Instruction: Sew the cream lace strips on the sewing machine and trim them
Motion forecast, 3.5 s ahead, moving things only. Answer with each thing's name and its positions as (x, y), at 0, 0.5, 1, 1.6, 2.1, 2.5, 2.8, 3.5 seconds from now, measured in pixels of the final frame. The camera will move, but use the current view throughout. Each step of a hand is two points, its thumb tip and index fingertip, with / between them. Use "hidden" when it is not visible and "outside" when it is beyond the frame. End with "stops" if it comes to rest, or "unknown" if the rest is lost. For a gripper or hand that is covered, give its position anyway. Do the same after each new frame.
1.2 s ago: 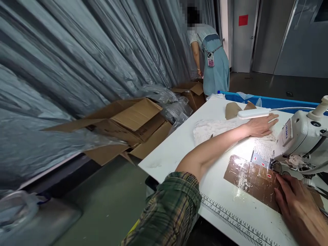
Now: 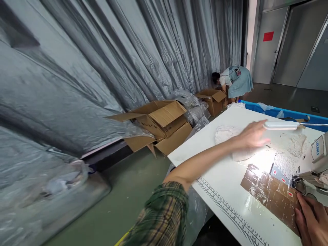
cream lace piece: hidden (223, 142) (240, 153) outside (292, 209) (298, 210) (287, 206) (272, 202)
left hand: (269, 139)/(272, 125) (230, 129)/(231, 130) (246, 147)/(247, 151) (271, 217)/(303, 227) (273, 183)/(285, 177) (279, 214)/(289, 202) (293, 201)/(286, 184) (272, 189)/(272, 178)

